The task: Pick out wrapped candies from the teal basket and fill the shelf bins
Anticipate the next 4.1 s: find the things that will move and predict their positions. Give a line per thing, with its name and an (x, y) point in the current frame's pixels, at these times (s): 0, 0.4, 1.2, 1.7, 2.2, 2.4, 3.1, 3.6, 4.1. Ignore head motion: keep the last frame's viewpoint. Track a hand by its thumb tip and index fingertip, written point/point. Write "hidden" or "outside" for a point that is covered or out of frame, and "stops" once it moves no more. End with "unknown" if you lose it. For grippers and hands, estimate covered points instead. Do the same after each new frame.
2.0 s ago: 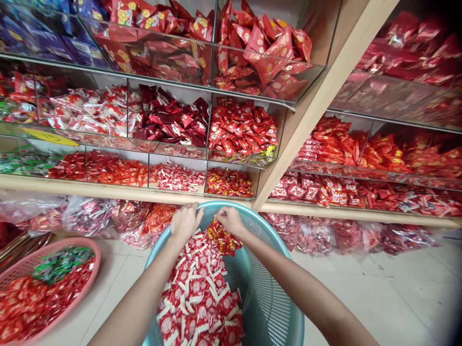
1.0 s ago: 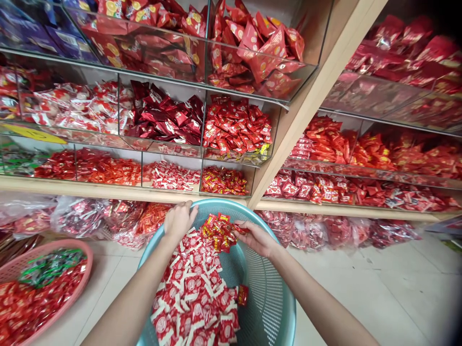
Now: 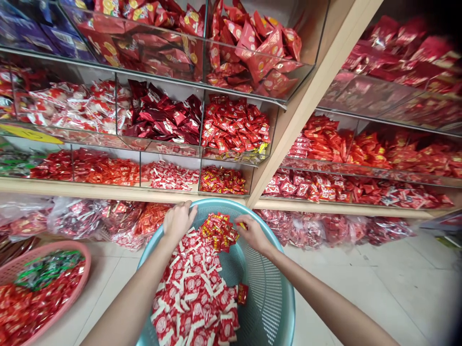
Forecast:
square red candy packet: (242, 294) (242, 294) (242, 294) (240, 293) (249, 258) (243, 228) hidden hidden hidden
right hand: (238, 227)/(233, 223) (236, 223)/(230, 223) (243, 236)/(237, 233) (243, 301)/(238, 284) (249, 266)/(247, 256) (241, 234)/(242, 229) (243, 228)/(244, 225) (240, 231)/(244, 233) (241, 229)/(244, 232)

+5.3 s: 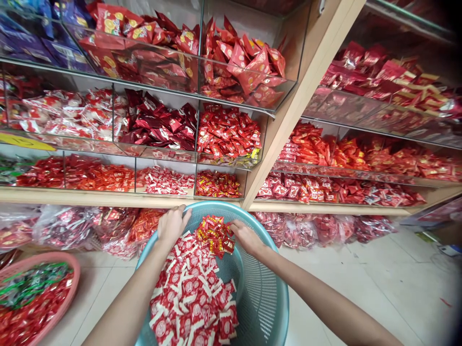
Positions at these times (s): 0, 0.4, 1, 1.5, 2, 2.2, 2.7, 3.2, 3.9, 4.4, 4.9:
handful of red and gold candies: hidden hidden hidden hidden hidden hidden (226, 177) (233, 223) (230, 223) (229, 236) (234, 246)
right hand: (235, 232)/(231, 234) (241, 261)/(236, 264) (230, 202)/(229, 203) (214, 197)/(226, 184) (226, 192)/(227, 186) (227, 193)/(227, 187) (224, 177)/(226, 173) (228, 213)/(229, 216) (225, 222)/(227, 222) (227, 228)/(228, 227) (228, 237)/(231, 235)

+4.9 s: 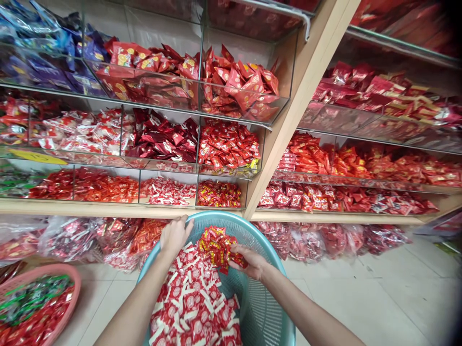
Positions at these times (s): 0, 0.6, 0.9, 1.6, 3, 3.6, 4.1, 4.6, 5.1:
handful of red and gold candies: (236, 258) (226, 242) (230, 240) (234, 242) (230, 231) hidden hidden hidden hidden
right hand: (230, 249)/(233, 246) (222, 244)/(222, 242) (226, 229)/(229, 232) (229, 235)/(233, 237) (229, 229)/(228, 225) (228, 217)/(229, 217) unknown

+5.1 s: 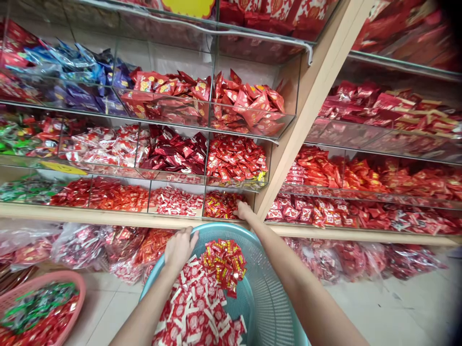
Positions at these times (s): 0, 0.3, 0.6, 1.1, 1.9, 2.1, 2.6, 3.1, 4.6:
handful of red and gold candies: (235, 207) (236, 205) (236, 204) (238, 247) (226, 254) (232, 246) (234, 251) (237, 244) (238, 246)
right hand: (234, 213)/(234, 205) (232, 198)/(235, 196) (235, 197)/(235, 197) (230, 235)/(234, 238) (225, 258)/(223, 254) (227, 245)/(228, 247) (230, 245)/(231, 240) (228, 238)/(231, 239) (231, 243)/(233, 240)

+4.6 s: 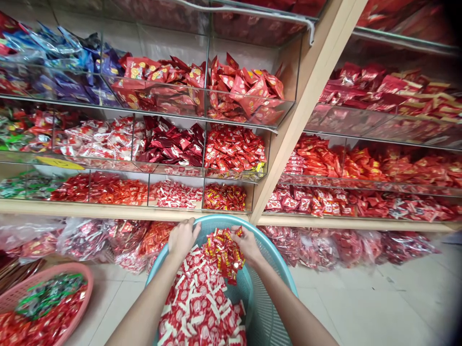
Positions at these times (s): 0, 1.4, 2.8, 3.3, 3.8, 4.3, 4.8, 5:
handful of red and gold candies: (238, 235) (241, 227) (241, 261) (246, 254) (239, 241) (236, 233) hidden hidden
right hand: (230, 233)/(232, 230) (235, 227)/(236, 220) (234, 260)/(241, 269) (236, 239)/(238, 249) (240, 240)/(239, 225) (235, 231)/(236, 227) (229, 222)/(235, 225) (229, 207)/(232, 207)

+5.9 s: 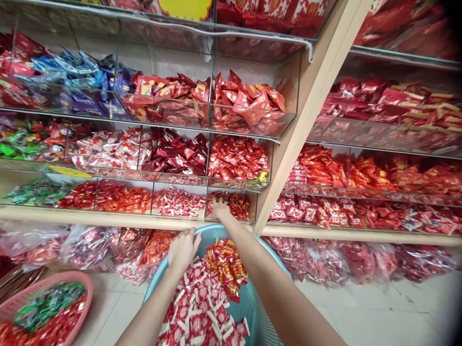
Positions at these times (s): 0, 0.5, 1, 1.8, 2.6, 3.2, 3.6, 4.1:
handful of red and gold candies: hidden hidden (227, 195) (233, 195) (234, 229) (239, 231) (239, 235) (233, 241)
small red and gold candy: hidden hidden hidden hidden (223, 236) (220, 236) (206, 245) hidden
left hand: (200, 233)/(196, 233) (199, 234)/(195, 233) (199, 233)/(196, 234) (199, 233)/(196, 232) (204, 234)/(206, 224) (217, 243)/(219, 236) (208, 246)/(207, 243) (204, 252)/(206, 243)
right hand: (207, 219)/(213, 197) (212, 213)/(213, 200) (222, 197)/(225, 193) (229, 191)/(234, 184) (232, 219)/(231, 217) (234, 226)/(235, 223) (235, 229)/(234, 226) (228, 236)/(225, 234)

